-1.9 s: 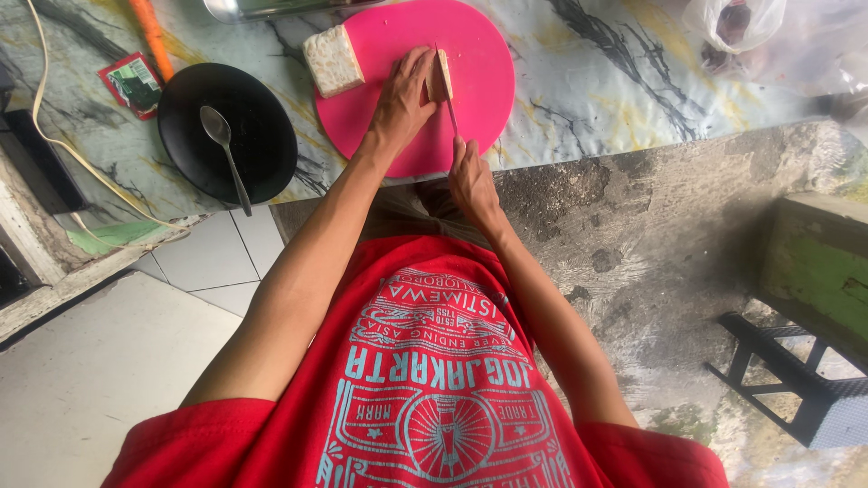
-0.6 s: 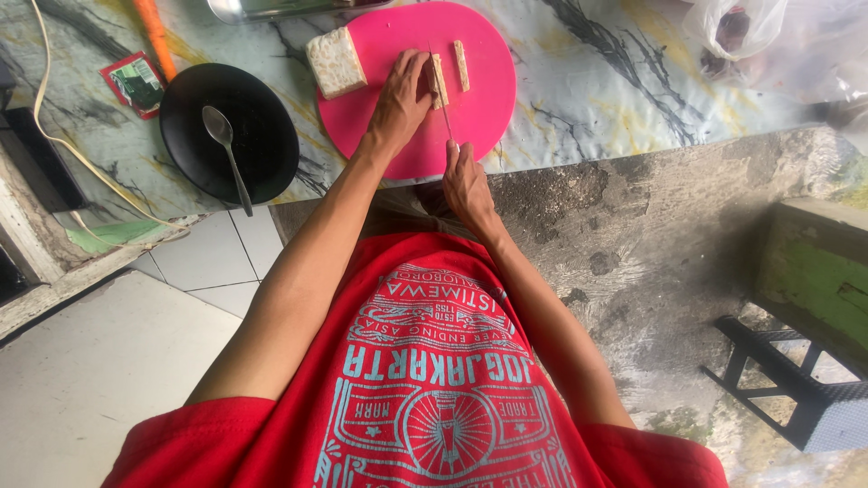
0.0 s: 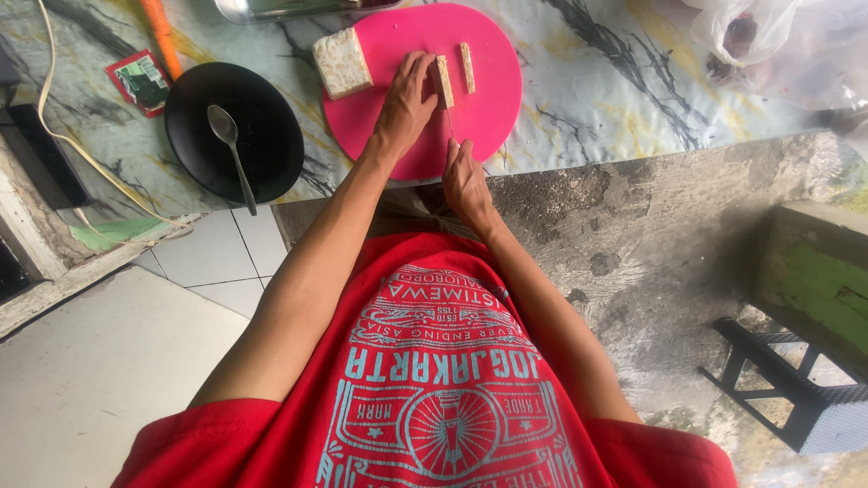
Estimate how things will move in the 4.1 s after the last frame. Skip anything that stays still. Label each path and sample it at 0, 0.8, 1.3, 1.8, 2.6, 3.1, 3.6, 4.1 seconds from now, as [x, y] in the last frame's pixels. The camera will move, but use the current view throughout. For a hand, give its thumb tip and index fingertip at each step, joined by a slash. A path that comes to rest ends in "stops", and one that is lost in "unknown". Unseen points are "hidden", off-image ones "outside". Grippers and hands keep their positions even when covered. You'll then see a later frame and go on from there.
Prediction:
kitchen knife: [450, 122] [458, 101] [457, 117] [441, 130] [462, 113] [499, 118] [510, 116] [499, 124]
left hand: [440, 89]/[440, 40] [446, 85]/[443, 30] [423, 82]/[405, 74] [418, 90]/[418, 79] [438, 97]/[430, 80] [440, 88]/[437, 79] unknown
right hand: [454, 150]/[453, 120] [467, 133]/[464, 104] [462, 161]/[463, 126] [446, 167]/[446, 136] [469, 153]/[467, 120] [495, 154]/[497, 125] [514, 139]/[501, 169] [501, 147]/[500, 166]

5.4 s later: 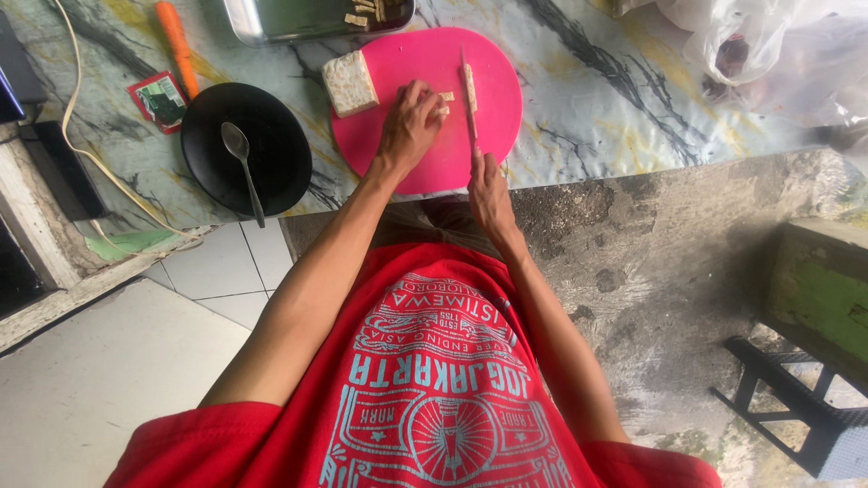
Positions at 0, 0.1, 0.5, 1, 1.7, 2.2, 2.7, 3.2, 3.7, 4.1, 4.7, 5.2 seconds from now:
kitchen knife: [472, 125] [483, 122] [503, 129] [521, 127] [462, 132] [454, 135] [475, 116] [507, 125] [499, 117] [495, 118] [477, 120] [464, 129]
white tempeh block: [350, 84] [350, 84] [350, 84] [350, 84] [350, 84] [350, 84] [350, 84] [350, 84] [350, 84] [354, 79] [441, 91] [439, 95]
tempeh strip: [471, 87] [471, 87] [471, 87] [471, 87] [442, 90] [440, 90] [450, 90] [443, 93] outside hidden hidden hidden
left hand: [446, 108]/[445, 97] [452, 105]/[452, 80] [449, 101]/[445, 95] [443, 18]/outside [438, 92]/[437, 80] [435, 90]/[438, 78] [453, 88]/[455, 79] [455, 85]/[451, 80] outside [384, 116]/[338, 45] [464, 122]/[454, 52] [459, 119]/[451, 54]
right hand: [472, 155]/[471, 135] [483, 163]/[483, 127] [498, 170]/[500, 133] [524, 147]/[510, 175] [471, 166]/[464, 136] [454, 159]/[469, 145] [479, 156]/[477, 136] [502, 160]/[504, 136] [495, 156]/[494, 126] [500, 141]/[496, 166] [484, 160]/[479, 138] [470, 173]/[467, 142]

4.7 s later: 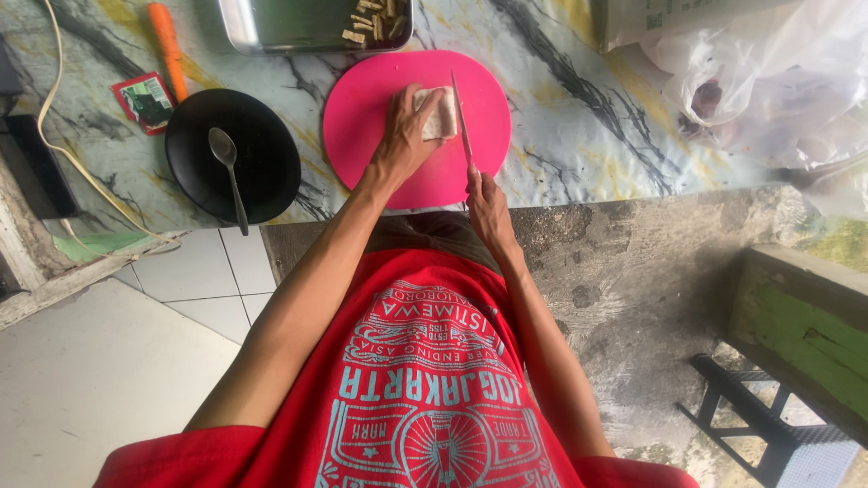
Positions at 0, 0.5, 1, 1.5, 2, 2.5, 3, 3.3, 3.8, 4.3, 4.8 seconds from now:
kitchen knife: [465, 141] [452, 148] [452, 151] [452, 152] [453, 157] [459, 150] [458, 165] [496, 158] [463, 157] [451, 154] [450, 158]
white tempeh block: [433, 114] [432, 118] [434, 119] [436, 120] [436, 120] [437, 120] [382, 105] [356, 100] [348, 97] stops
left hand: [452, 141]/[446, 75] [448, 139]/[443, 77] [447, 139]/[440, 83] [445, 140]/[448, 81] [447, 139]/[448, 80] [449, 141]/[451, 80] [401, 128]/[392, 69] [388, 123]/[372, 61] [451, 131]/[459, 78] [443, 139]/[442, 88] [439, 141]/[444, 87]
right hand: [470, 180]/[466, 158] [456, 191]/[455, 161] [458, 188]/[458, 162] [457, 176]/[459, 151] [454, 183]/[459, 156] [456, 178]/[466, 150] [466, 201]/[465, 174] [492, 194]/[496, 168] [465, 198]/[466, 166] [454, 194]/[457, 160] [455, 184]/[457, 158]

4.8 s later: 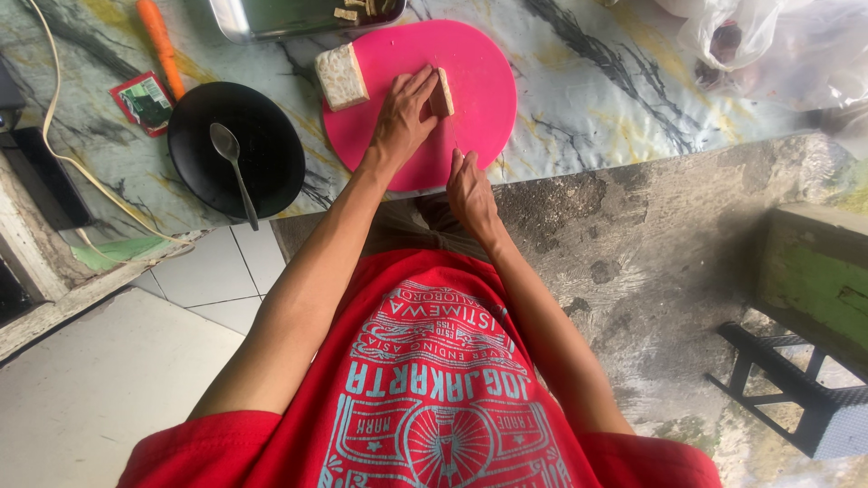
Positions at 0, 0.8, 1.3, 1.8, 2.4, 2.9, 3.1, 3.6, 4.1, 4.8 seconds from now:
kitchen knife: [453, 133] [456, 136] [453, 109] [449, 128] [447, 132] [451, 139] [454, 147] [464, 125] [448, 127] [445, 130]
tempeh strip: [446, 91] [448, 89] [450, 80] [458, 78] stops
tempeh strip: hidden hidden hidden [441, 91] [441, 90] [441, 90] [442, 91] [453, 76] stops
left hand: [440, 117]/[440, 58] [446, 112]/[444, 54] [443, 114]/[444, 54] [446, 109]/[434, 54] [442, 112]/[435, 57] [443, 110]/[436, 51] [445, 112]/[436, 50] [438, 91]/[450, 61] [425, 96]/[423, 83] [423, 92]/[426, 79]
right hand: [460, 161]/[460, 132] [454, 174]/[464, 145] [455, 147]/[461, 111] [452, 172]/[455, 139] [451, 158]/[450, 129] [454, 171]/[456, 143] [462, 190]/[464, 162] [467, 169]/[472, 138] [453, 175]/[456, 139] [453, 172]/[452, 139]

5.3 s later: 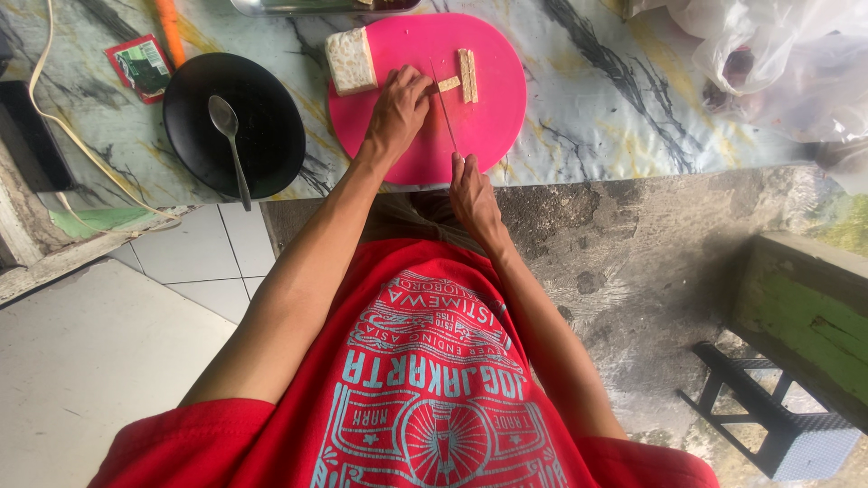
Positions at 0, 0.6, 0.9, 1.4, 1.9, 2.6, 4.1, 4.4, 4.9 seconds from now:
kitchen knife: [449, 130] [450, 114] [478, 104] [500, 118] [506, 120] [475, 124] [458, 131] [490, 131] [498, 116]
tempeh strip: [473, 76] [473, 76] [473, 76] [473, 76] [473, 76] [448, 74] stops
tempeh strip: [465, 76] [465, 76] [465, 76] [465, 76] [465, 76] [438, 84] [438, 107] [439, 110] [397, 3]
left hand: [429, 92]/[435, 74] [423, 99]/[426, 85] [449, 93]/[452, 79] [446, 84]/[443, 73] [445, 12]/outside [429, 79]/[429, 50] [441, 111]/[440, 91] [444, 111]/[442, 96] [416, 13]/outside
right hand: [463, 170]/[459, 140] [460, 158]/[458, 125] [479, 152]/[479, 114] [498, 149]/[496, 139] [501, 155]/[507, 125] [489, 170]/[483, 140] [474, 178]/[468, 145] [493, 177]/[495, 142] [507, 143]/[498, 173]

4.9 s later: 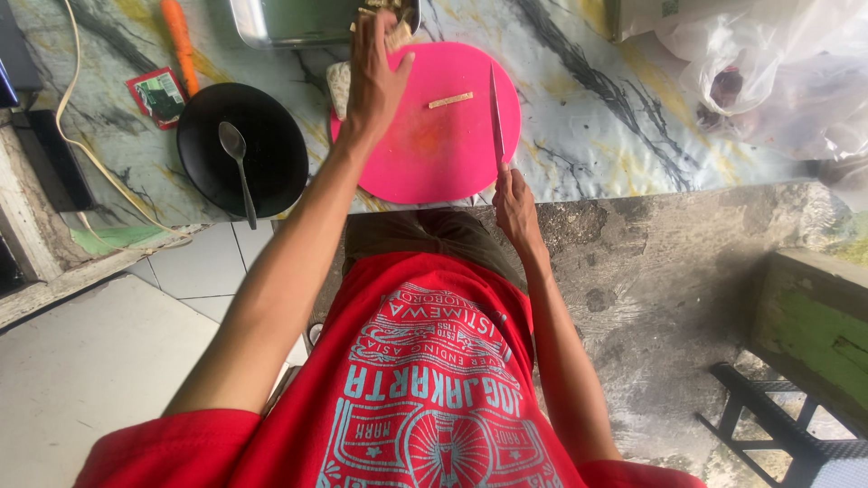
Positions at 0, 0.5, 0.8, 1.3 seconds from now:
kitchen knife: [498, 137] [466, 145] [463, 142] [507, 137]
left hand: [416, 43]/[401, 13] [448, 110]/[445, 90] [445, 100]/[447, 96] [471, 103]/[473, 94]
right hand: [507, 163]/[500, 192] [480, 184]/[476, 157] [480, 179]/[478, 152] [509, 175]/[509, 152]

